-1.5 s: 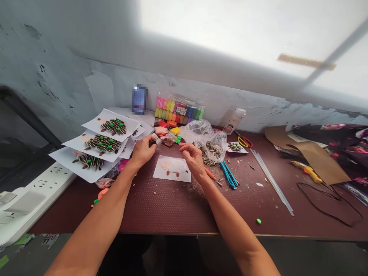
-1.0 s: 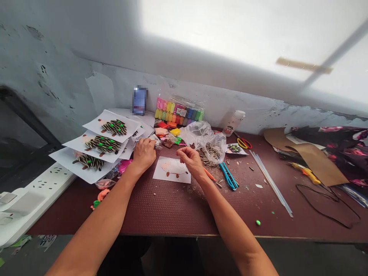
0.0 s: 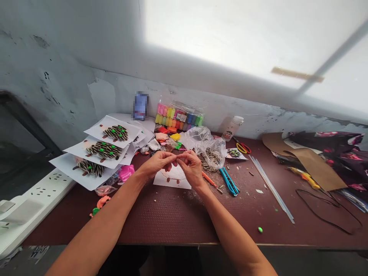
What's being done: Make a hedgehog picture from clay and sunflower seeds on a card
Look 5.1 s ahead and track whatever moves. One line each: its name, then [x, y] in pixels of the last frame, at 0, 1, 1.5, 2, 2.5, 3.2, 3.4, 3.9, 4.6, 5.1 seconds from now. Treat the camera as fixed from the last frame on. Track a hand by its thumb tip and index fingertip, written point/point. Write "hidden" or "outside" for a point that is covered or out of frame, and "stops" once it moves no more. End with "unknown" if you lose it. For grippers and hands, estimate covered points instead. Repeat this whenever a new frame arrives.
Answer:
small brown clay piece: [177, 157] [175, 155] [175, 156] hidden hidden hidden hidden hidden [171, 169] [170, 168]
left hand: [181, 157]/[177, 164] [178, 152]/[172, 159] [179, 153]/[171, 162] [179, 155]/[178, 164] [176, 147]/[181, 163] [175, 147]/[180, 163] [177, 148]/[180, 166] [174, 149]/[176, 159] [160, 162]/[164, 163] [160, 162]/[164, 163]
right hand: [176, 157]/[176, 158] [176, 157]/[174, 153] [173, 158]/[174, 160] [172, 159]/[176, 155] [172, 159]/[176, 154] [173, 159]/[176, 152] [172, 160]/[177, 153] [175, 160]/[173, 161] [171, 169]/[170, 170] [170, 168]/[168, 169]

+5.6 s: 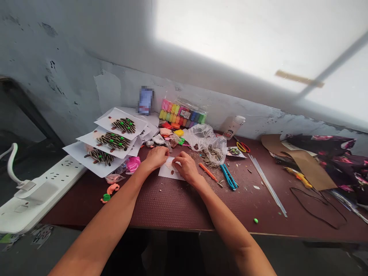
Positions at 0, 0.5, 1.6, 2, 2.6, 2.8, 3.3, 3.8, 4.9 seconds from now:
left hand: [165, 156]/[168, 157] [165, 156]/[168, 157] [164, 156]/[167, 157] [164, 156]/[167, 157] [164, 155]/[167, 156] [163, 155]/[167, 156] [162, 155]/[167, 155] [163, 151]/[166, 147] [175, 145]/[171, 143]
right hand: [173, 163]/[170, 164] [174, 163]/[170, 163] [178, 164]/[170, 163] [177, 165]/[169, 166] [181, 162]/[173, 158] [183, 159]/[177, 155] [185, 148]/[182, 147] [178, 140]/[178, 140] [179, 147]/[181, 149]

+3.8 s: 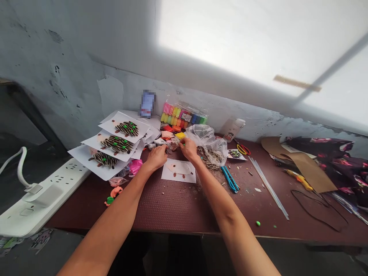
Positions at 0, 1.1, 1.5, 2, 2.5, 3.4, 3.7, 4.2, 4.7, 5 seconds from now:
small clear plastic bag: [174, 146] [178, 149] [179, 153] [178, 151] stops
left hand: [165, 154]/[168, 150] [178, 148]/[173, 146] [181, 152]/[178, 151] [179, 150]/[175, 148] [179, 146]/[173, 149] [181, 150]/[176, 153] [183, 150]/[176, 155] [182, 153]/[179, 153] [181, 154]/[177, 154] [180, 155]/[173, 149]
right hand: [180, 143]/[179, 143] [182, 150]/[183, 152] [180, 152]/[182, 154] [181, 153]/[185, 154] [179, 155]/[177, 155] [177, 152]/[176, 151] [175, 153]/[176, 153] [180, 152]/[179, 152] [176, 154]/[176, 154] [177, 155]/[174, 156]

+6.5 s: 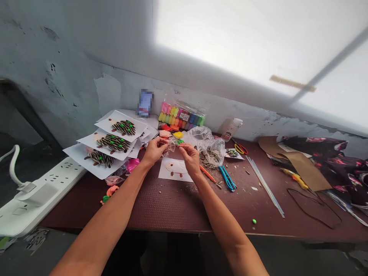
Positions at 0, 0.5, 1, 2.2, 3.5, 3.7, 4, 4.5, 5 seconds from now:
left hand: [171, 145]/[168, 144] [175, 145]/[174, 150] [179, 147]/[175, 152] [177, 147]/[174, 146] [178, 150]/[173, 153] [179, 151]/[174, 154] [182, 151]/[174, 154] [177, 148]/[174, 146] [177, 144]/[172, 149]
right hand: [179, 147]/[176, 147] [179, 146]/[178, 148] [176, 148]/[174, 148] [182, 150]/[178, 151] [174, 151]/[173, 151] [175, 152]/[174, 153] [179, 152]/[179, 153] [178, 152]/[175, 154] [176, 148]/[178, 156]

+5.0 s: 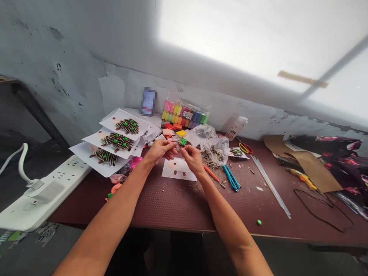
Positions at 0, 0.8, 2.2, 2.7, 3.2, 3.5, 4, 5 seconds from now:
left hand: [181, 143]/[175, 148] [177, 143]/[173, 145] [176, 150]/[173, 149] [176, 150]/[172, 149] [176, 151]/[173, 152] [169, 157]/[170, 155] [168, 159]/[170, 157] [165, 159]/[169, 157]
right hand: [180, 147]/[182, 155] [181, 153]/[179, 153] [177, 153]/[176, 154] [175, 152]/[173, 152] [173, 151]/[173, 153] [169, 160]/[167, 160] [167, 162]/[165, 162] [173, 163]/[165, 163]

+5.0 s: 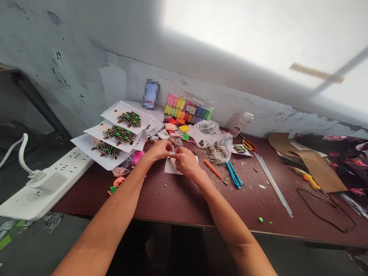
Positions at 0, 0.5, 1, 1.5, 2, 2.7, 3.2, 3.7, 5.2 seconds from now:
small clear plastic bag: hidden hidden hidden hidden [171, 145] [175, 140] [178, 143] [178, 140] [178, 138]
left hand: [167, 155]/[171, 152] [166, 155]/[172, 153] [166, 151]/[172, 151] [166, 150]/[172, 151] [164, 142]/[168, 141] [164, 138]/[168, 138] [170, 143]/[175, 144] [170, 140]/[174, 138] [178, 134]/[175, 136]
right hand: [175, 158]/[167, 158] [175, 159]/[168, 159] [187, 152]/[182, 150] [184, 153]/[180, 152] [178, 147]/[175, 147] [182, 143]/[180, 143] [183, 145]/[181, 145] [183, 142]/[182, 143] [181, 140]/[179, 141]

